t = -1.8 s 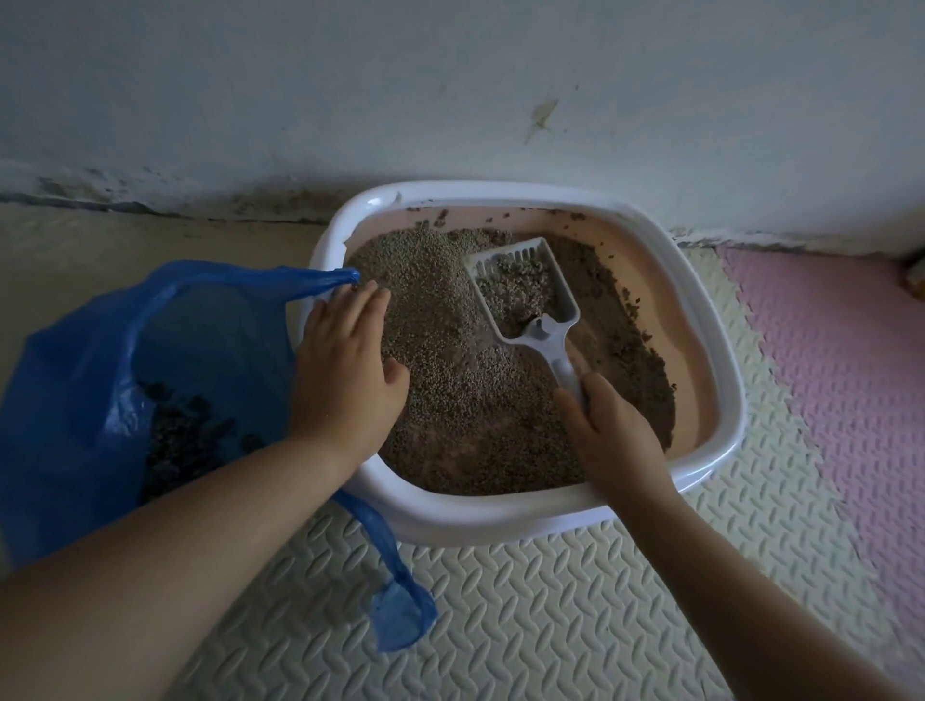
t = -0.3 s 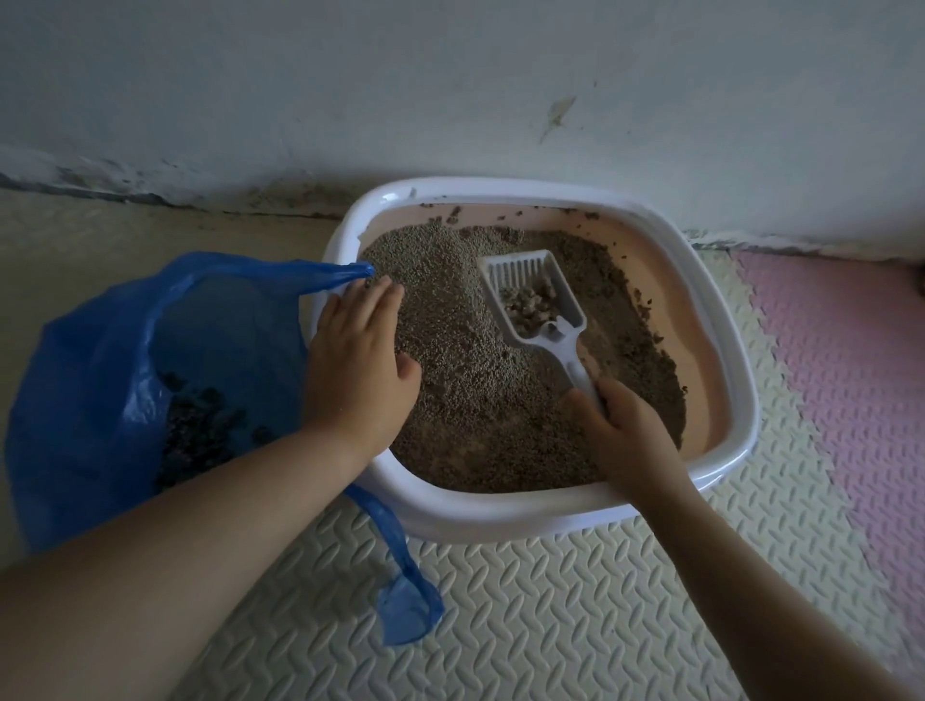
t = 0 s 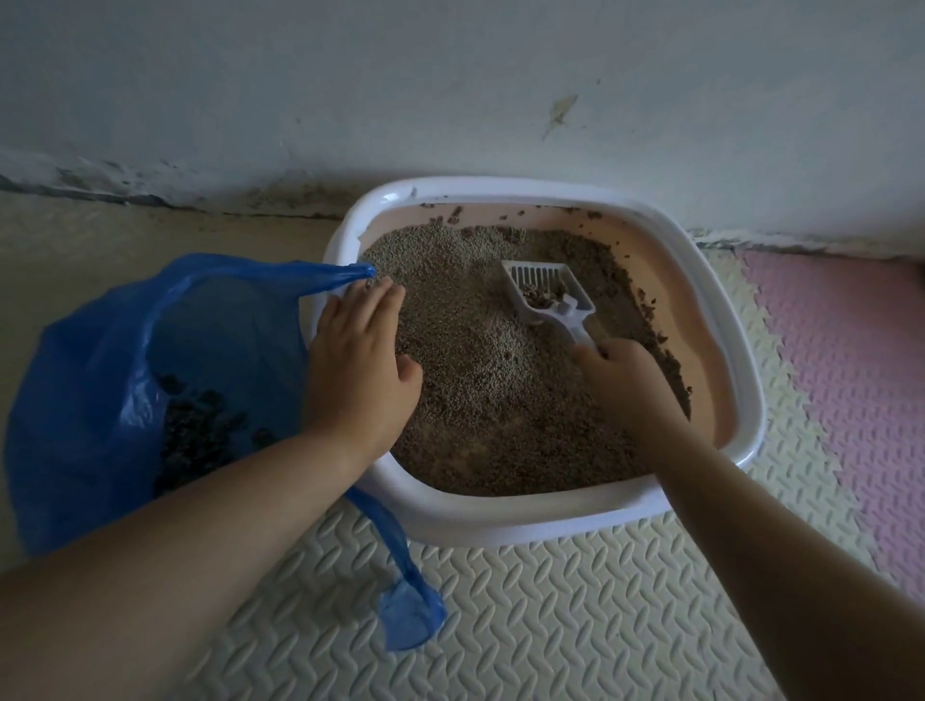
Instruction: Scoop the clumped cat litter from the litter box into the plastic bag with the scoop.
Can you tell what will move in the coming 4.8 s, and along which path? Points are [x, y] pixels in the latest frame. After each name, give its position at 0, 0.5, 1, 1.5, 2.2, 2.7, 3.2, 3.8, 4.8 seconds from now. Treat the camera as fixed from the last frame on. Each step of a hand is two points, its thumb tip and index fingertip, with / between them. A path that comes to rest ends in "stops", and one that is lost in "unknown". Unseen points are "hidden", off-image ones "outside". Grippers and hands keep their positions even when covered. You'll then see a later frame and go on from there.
pale lavender slotted litter scoop: [561, 308] [535, 281] [559, 333] [594, 362] [586, 290] [594, 299] [584, 313] [573, 323] [614, 356]
right hand: [572, 341]/[592, 383] [543, 311]/[549, 342] [580, 396]/[603, 418] [609, 386]/[616, 416] [593, 318]/[596, 343] [597, 354]/[610, 388] [591, 382]/[608, 409] [583, 387]/[599, 409] [620, 374]/[629, 414]

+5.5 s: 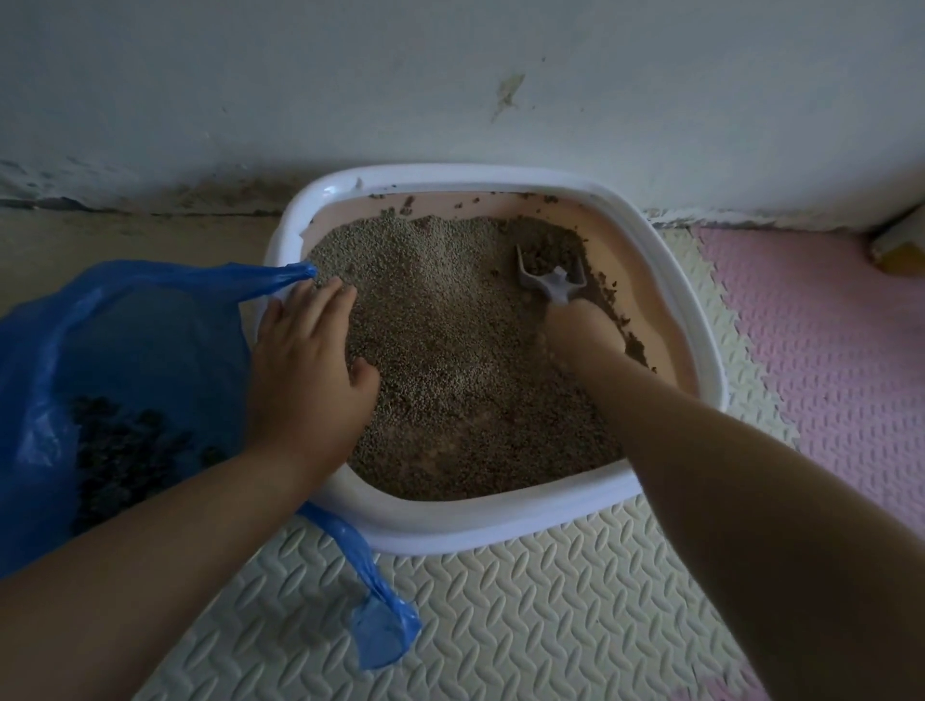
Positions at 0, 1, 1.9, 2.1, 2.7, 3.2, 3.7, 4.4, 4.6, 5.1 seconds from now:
pale lavender slotted litter scoop: [556, 282] [552, 310] [526, 331] [528, 331] [522, 336] [477, 345] [300, 423] [61, 410] [50, 410] [94, 463]
blue plastic bag: [110, 415] [110, 415] [110, 415] [110, 415] [110, 415] [110, 415] [110, 415] [68, 465] [74, 464] [76, 470]
left hand: [354, 356]/[344, 284] [353, 355]/[345, 287] [354, 356]/[347, 287] [353, 355]/[345, 288] [354, 354]/[346, 284] [333, 352]/[338, 278] [23, 442]/[13, 328] outside outside outside
right hand: [561, 323]/[553, 335] [563, 381]/[580, 409] [548, 389]/[574, 420] [549, 386]/[574, 421] [545, 396]/[568, 423] [518, 415]/[535, 438] [389, 478]/[375, 488] [138, 397]/[148, 383] [146, 410]/[105, 389] [191, 463]/[159, 440]

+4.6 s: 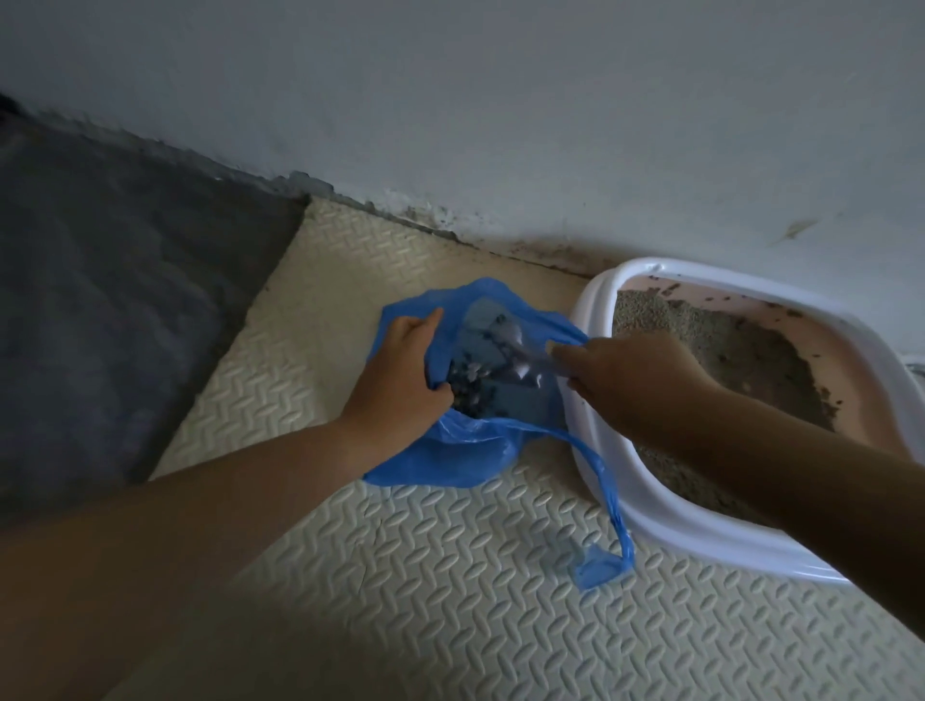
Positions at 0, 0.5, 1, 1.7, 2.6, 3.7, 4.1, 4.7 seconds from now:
pale lavender slotted litter scoop: [520, 356] [532, 391] [673, 411] [833, 484] [834, 444] [789, 375] [816, 385] [780, 420]
blue plastic bag: [465, 390] [469, 394] [509, 383] stops
left hand: [450, 381]/[438, 303] [463, 382]/[458, 299] [572, 366]/[581, 298] [696, 428]/[692, 378] [680, 437]/[690, 392] [686, 426]/[697, 389] stops
right hand: [573, 371]/[548, 353] [588, 409]/[565, 391] [736, 454]/[719, 435] [834, 517]/[847, 518] [829, 480]/[821, 467] [779, 409]/[781, 403] [810, 431]/[817, 413] [806, 448]/[793, 454]

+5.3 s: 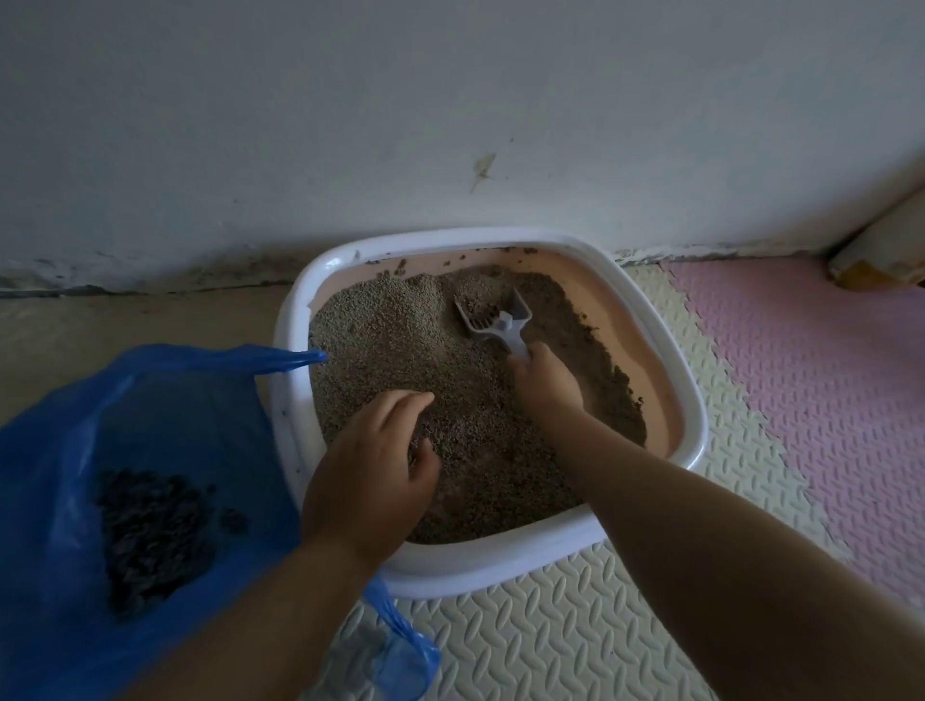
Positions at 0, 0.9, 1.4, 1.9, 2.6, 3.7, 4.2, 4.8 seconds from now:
pale lavender slotted litter scoop: [503, 321] [530, 329] [557, 346] [545, 320] [533, 329] [518, 325] [507, 339] [341, 428]
left hand: [422, 440]/[428, 396] [422, 440]/[428, 397] [421, 438]/[425, 396] [386, 436]/[375, 383] [367, 436]/[342, 382] [368, 436]/[350, 388] [367, 431]/[349, 382] [122, 508]/[115, 437]
right hand: [513, 356]/[520, 357] [547, 382]/[550, 382] [563, 349]/[574, 388] [550, 350]/[554, 352] [560, 377]/[550, 358] [539, 377]/[534, 358] [534, 398]/[526, 371] [420, 467]/[392, 450]

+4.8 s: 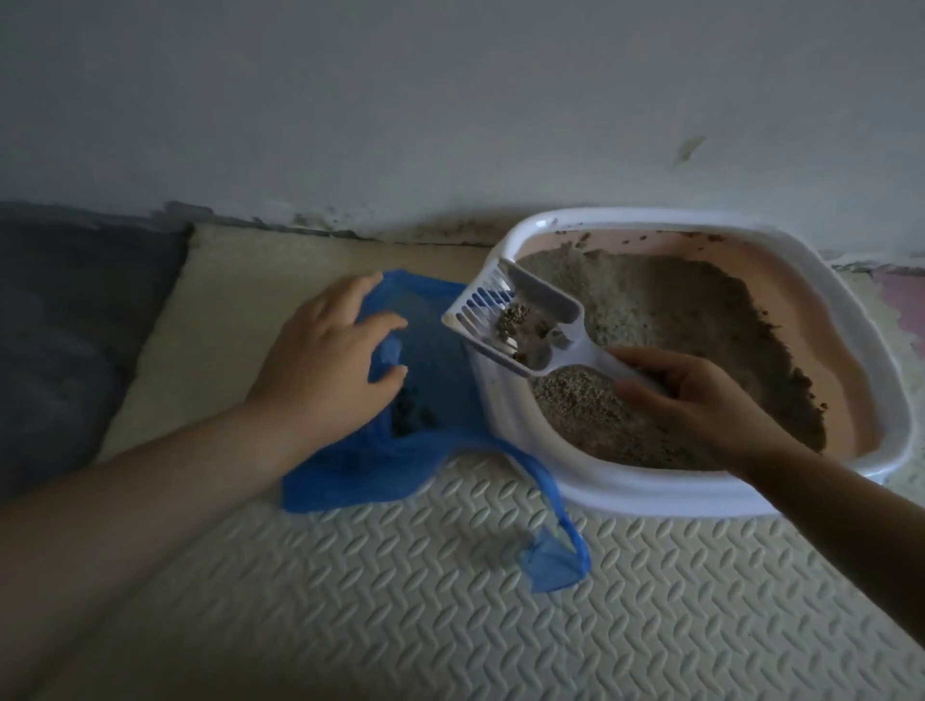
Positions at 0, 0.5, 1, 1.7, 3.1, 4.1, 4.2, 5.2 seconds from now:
pale lavender slotted litter scoop: [555, 340] [480, 365] [457, 350] [428, 336] [636, 352] [631, 350] [624, 349] [706, 424]
blue plastic bag: [393, 402] [379, 405] [380, 401] [369, 400] [525, 408] stops
left hand: [401, 364]/[399, 318] [348, 369]/[383, 329] [346, 359]/[359, 361] [334, 354]/[351, 358] [652, 377]/[622, 401] [628, 346]/[610, 334] [634, 338]/[601, 329] [696, 425]/[677, 421]
right hand: [611, 385]/[598, 360] [541, 393]/[518, 383] [514, 374]/[492, 363] [509, 383]/[471, 348] [626, 417]/[644, 400] [821, 426]/[822, 456] [819, 424]/[822, 456] [820, 418]/[819, 452]

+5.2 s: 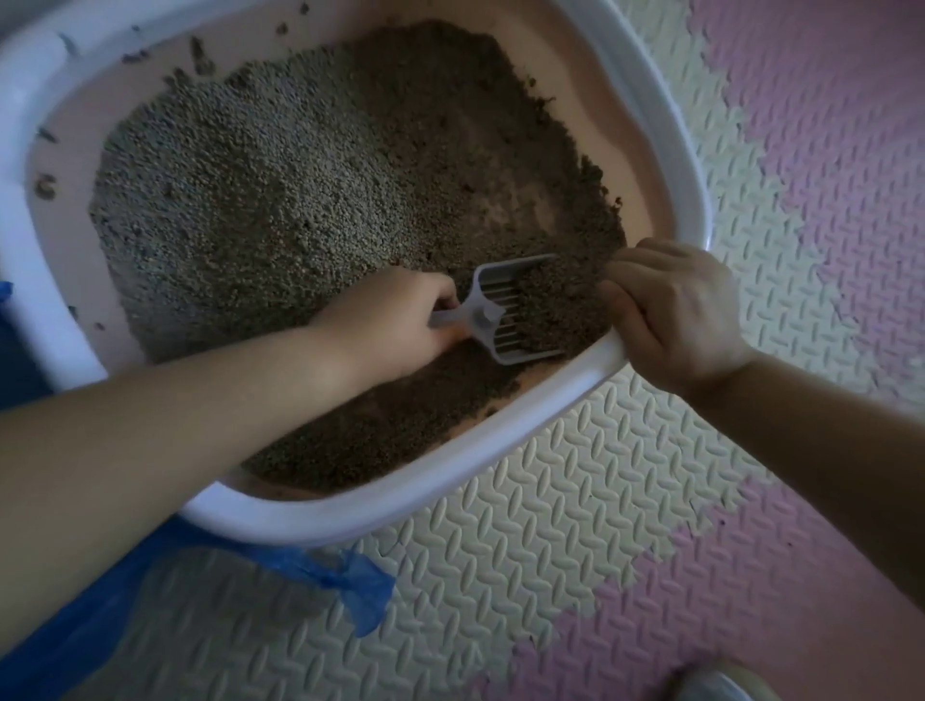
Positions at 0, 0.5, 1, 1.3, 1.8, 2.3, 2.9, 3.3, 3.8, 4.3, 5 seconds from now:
pale lavender slotted litter scoop: [488, 311] [370, 258] [542, 243] [541, 239] [467, 216] [461, 191] [452, 224] [434, 244] [382, 231] [358, 181] [471, 119]
left hand: [476, 320]/[456, 318] [352, 264]/[331, 256] [530, 244]/[498, 238] [531, 242]/[509, 236] [435, 229]/[422, 235] [432, 224]/[416, 229] [424, 245]/[405, 247] [412, 261]/[396, 260] [360, 240]/[343, 237] [343, 196]/[318, 194] [465, 135]/[438, 157]
right hand: [606, 264]/[615, 301] [609, 266]/[611, 300] [611, 267]/[612, 301] [611, 267]/[608, 300] [613, 269]/[608, 300] [613, 270]/[614, 304] [630, 271]/[618, 303] [625, 306]/[612, 308] [634, 298]/[614, 309] [638, 294]/[615, 308] [638, 291]/[615, 310]

